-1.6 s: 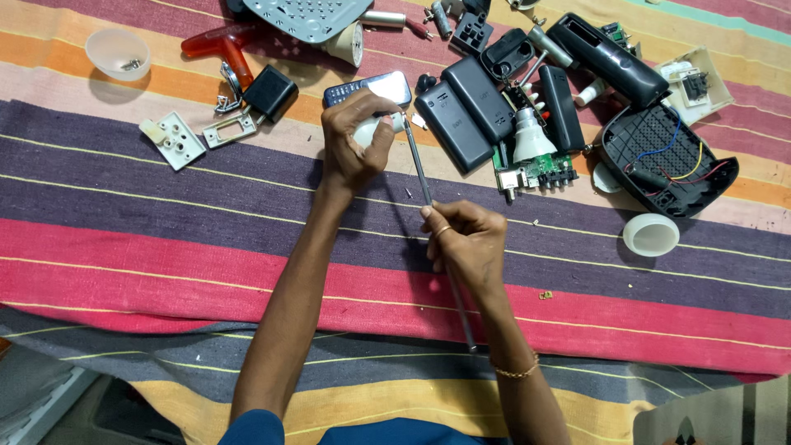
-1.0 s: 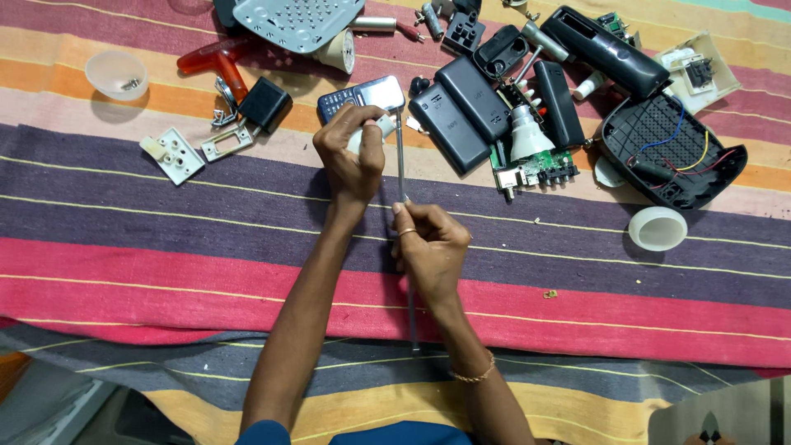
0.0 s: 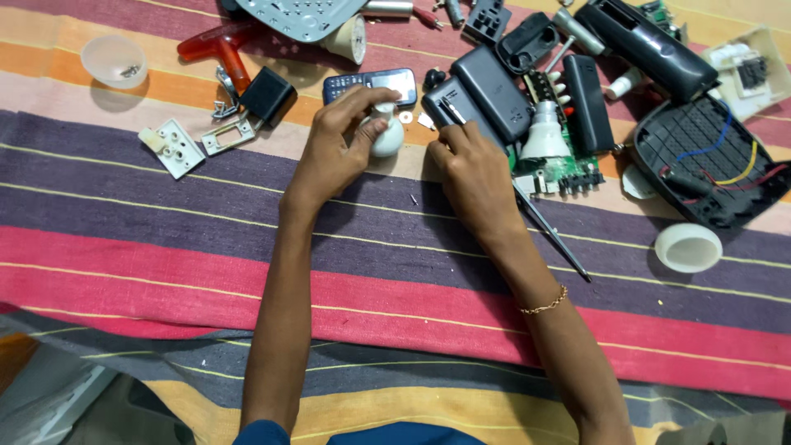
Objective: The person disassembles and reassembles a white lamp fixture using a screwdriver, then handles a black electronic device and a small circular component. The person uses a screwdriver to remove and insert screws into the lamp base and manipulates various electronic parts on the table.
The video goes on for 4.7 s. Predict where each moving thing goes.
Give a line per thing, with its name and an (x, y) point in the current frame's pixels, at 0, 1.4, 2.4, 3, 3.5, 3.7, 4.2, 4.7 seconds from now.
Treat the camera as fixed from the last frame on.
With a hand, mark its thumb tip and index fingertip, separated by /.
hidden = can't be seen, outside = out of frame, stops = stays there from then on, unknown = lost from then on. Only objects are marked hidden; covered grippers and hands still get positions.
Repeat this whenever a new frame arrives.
white plastic lamp housing: (384, 132) (394, 150) (392, 133) (431, 165) (450, 161) (456, 152) (448, 155) (418, 133)
left hand: (389, 126)/(399, 98) (390, 136)/(391, 118) (373, 102)/(380, 117) (418, 133)/(420, 145) (428, 140)/(431, 149) (429, 143)/(437, 142) (428, 127)/(430, 132) (415, 133)/(421, 116)
right hand: (445, 158)/(435, 148) (415, 199)/(410, 187) (431, 176)/(428, 164) (431, 179)/(431, 160) (446, 171)/(441, 153) (454, 160)/(447, 148) (444, 161)/(445, 151) (471, 143)/(468, 134)

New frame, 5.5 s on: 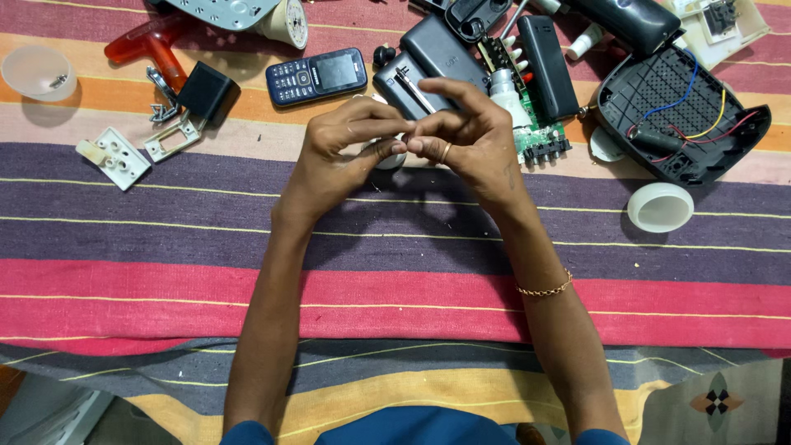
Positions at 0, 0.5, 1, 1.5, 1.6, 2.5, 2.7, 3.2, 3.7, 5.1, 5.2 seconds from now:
long metal screwdriver: (472, 161) (479, 165) (436, 162) (435, 165) (435, 165) (494, 150) stops
small metal contact pin: (404, 137) (374, 112) (340, 85) (337, 90) (337, 90) (370, 117) (396, 130) (394, 132) (396, 131) (388, 128) (388, 131)
left hand: (403, 147)/(412, 130) (345, 92)/(346, 88) (336, 93)/(338, 87) (334, 95)/(331, 87) (333, 95)/(330, 87) (364, 123)/(364, 108) (387, 137)/(391, 121) (389, 138)/(391, 121) (372, 111)/(372, 103) (383, 132)/(387, 128) (385, 132)/(385, 129)
right hand: (414, 141)/(422, 82) (445, 127)/(452, 120) (406, 144)/(406, 131) (407, 151)/(406, 138) (407, 151)/(406, 138) (439, 126)/(439, 110) (402, 150)/(402, 125) (404, 146)/(402, 132) (406, 138)/(398, 123) (400, 145)/(395, 136) (400, 150)/(397, 144)

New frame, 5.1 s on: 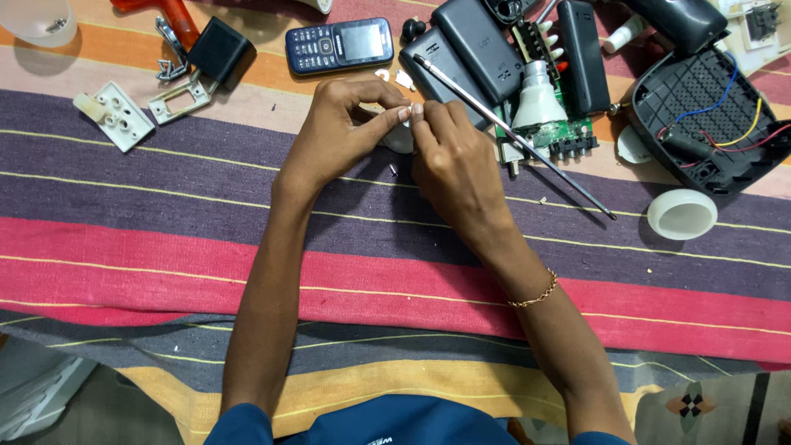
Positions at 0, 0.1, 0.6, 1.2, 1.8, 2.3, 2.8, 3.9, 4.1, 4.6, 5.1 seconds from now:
white plastic lamp housing: (399, 132) (400, 134) (432, 120) (381, 98) (387, 113) (390, 113) (392, 117) (395, 118) stops
small silver screw: (393, 169) (393, 169) (393, 169) hidden hidden hidden (412, 139) (418, 111) stops
left hand: (407, 113)/(410, 110) (409, 114)/(408, 111) (408, 148)/(417, 99) (399, 103)/(388, 66) (389, 125)/(390, 88) (396, 128)/(394, 89) (404, 131)/(395, 94) (412, 129)/(398, 100) (401, 125)/(402, 99) (399, 130)/(400, 103) (399, 129)/(396, 106)
right hand: (423, 129)/(419, 119) (422, 134)/(419, 127) (453, 107)/(449, 90) (396, 178)/(403, 155) (414, 176)/(393, 162) (408, 180)/(387, 163) (422, 148)/(414, 139) (426, 121)/(421, 103) (424, 115)/(421, 103) (419, 122)/(418, 105) (421, 130)/(420, 121)

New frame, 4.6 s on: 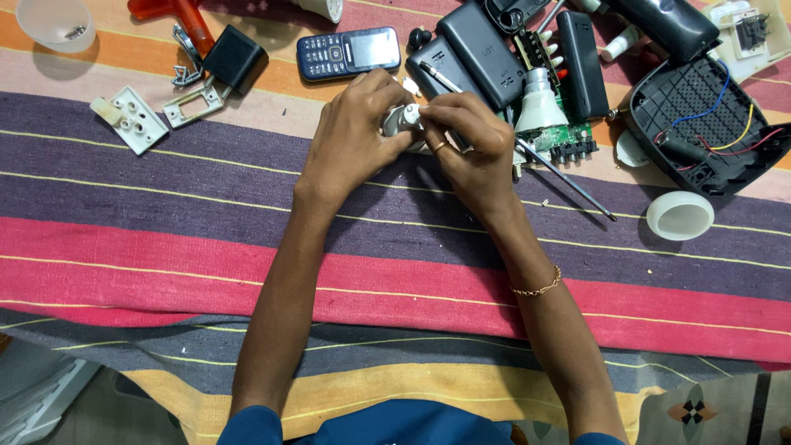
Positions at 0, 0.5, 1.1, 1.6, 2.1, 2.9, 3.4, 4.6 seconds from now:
white plastic lamp housing: (403, 122) (405, 123) (401, 119) (405, 109) (407, 118) (395, 96) (400, 110) (405, 114)
long metal screwdriver: (518, 141) (518, 141) (518, 141) (518, 141) (518, 141) (532, 145) (497, 122) (451, 117)
white bulb housing with silver cap: (540, 104) (540, 104) (540, 104) (540, 104) (540, 104) (577, 115) (557, 123) (557, 123)
left hand: (404, 133)/(405, 107) (404, 133)/(401, 111) (413, 136)/(404, 107) (412, 122)/(409, 95) (412, 125)/(407, 107) (403, 108)/(396, 78) (419, 128)/(399, 85) (425, 128)/(396, 103)
right hand: (424, 126)/(424, 109) (426, 133)/(425, 125) (439, 121)/(423, 95) (413, 97)/(417, 97) (409, 114)/(427, 114) (503, 138)/(516, 104) (490, 121)/(489, 97) (443, 140)/(443, 129)

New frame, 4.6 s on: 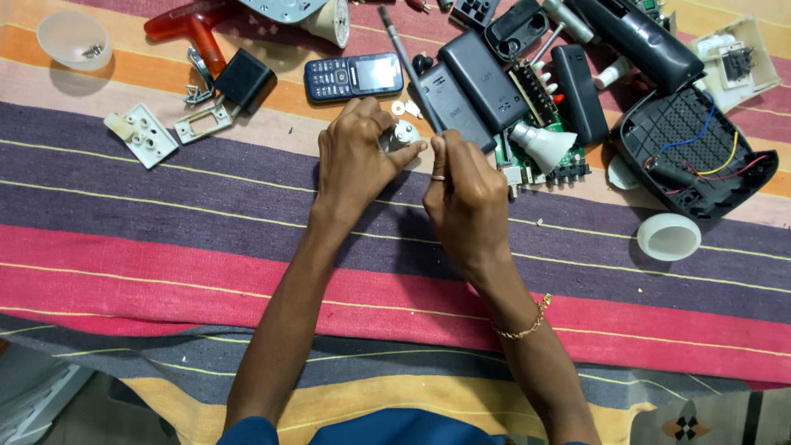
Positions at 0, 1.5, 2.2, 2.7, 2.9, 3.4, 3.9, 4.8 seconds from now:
white plastic lamp housing: (400, 137) (395, 129) (422, 137) (428, 125) (426, 126) (423, 127) (414, 123) (415, 129)
long metal screwdriver: (442, 141) (451, 184) (443, 175) stops
left hand: (420, 150)/(392, 127) (400, 119)/(387, 89) (431, 152)/(443, 130) (466, 198)/(442, 80) (469, 171)/(445, 97) (456, 155)/(436, 100) (394, 106)/(420, 79) (411, 139)/(427, 108)
right hand: (434, 162)/(434, 152) (433, 140)/(441, 138) (438, 148)/(427, 107) (417, 157)/(431, 109) (415, 154)/(430, 110) (416, 154)/(429, 113) (453, 122)/(424, 102) (421, 145)/(420, 112)

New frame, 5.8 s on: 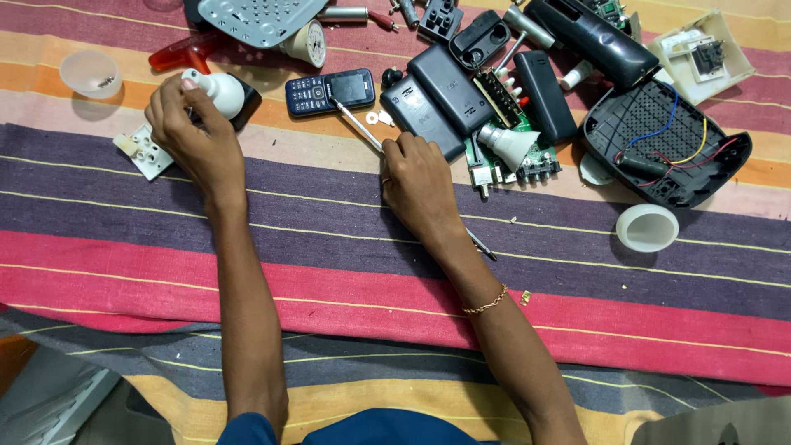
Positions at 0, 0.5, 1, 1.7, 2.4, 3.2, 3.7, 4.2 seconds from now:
white plastic lamp housing: (216, 94) (186, 96) (187, 97) (126, 126) stops
long metal screwdriver: (415, 180) (419, 182) (415, 181) (404, 181) (422, 181) (430, 194) (430, 203) (417, 199)
left hand: (188, 83)/(191, 82) (165, 102)/(158, 91) (156, 100)/(148, 81) (182, 57)/(157, 25) (189, 24)/(187, 10) unknown
right hand: (388, 159)/(390, 156) (393, 164)/(394, 161) (385, 160)/(384, 141) (375, 159)/(376, 147) (388, 159)/(393, 155) (385, 176)/(389, 161) (384, 177)/(384, 161) (381, 164)/(391, 158)

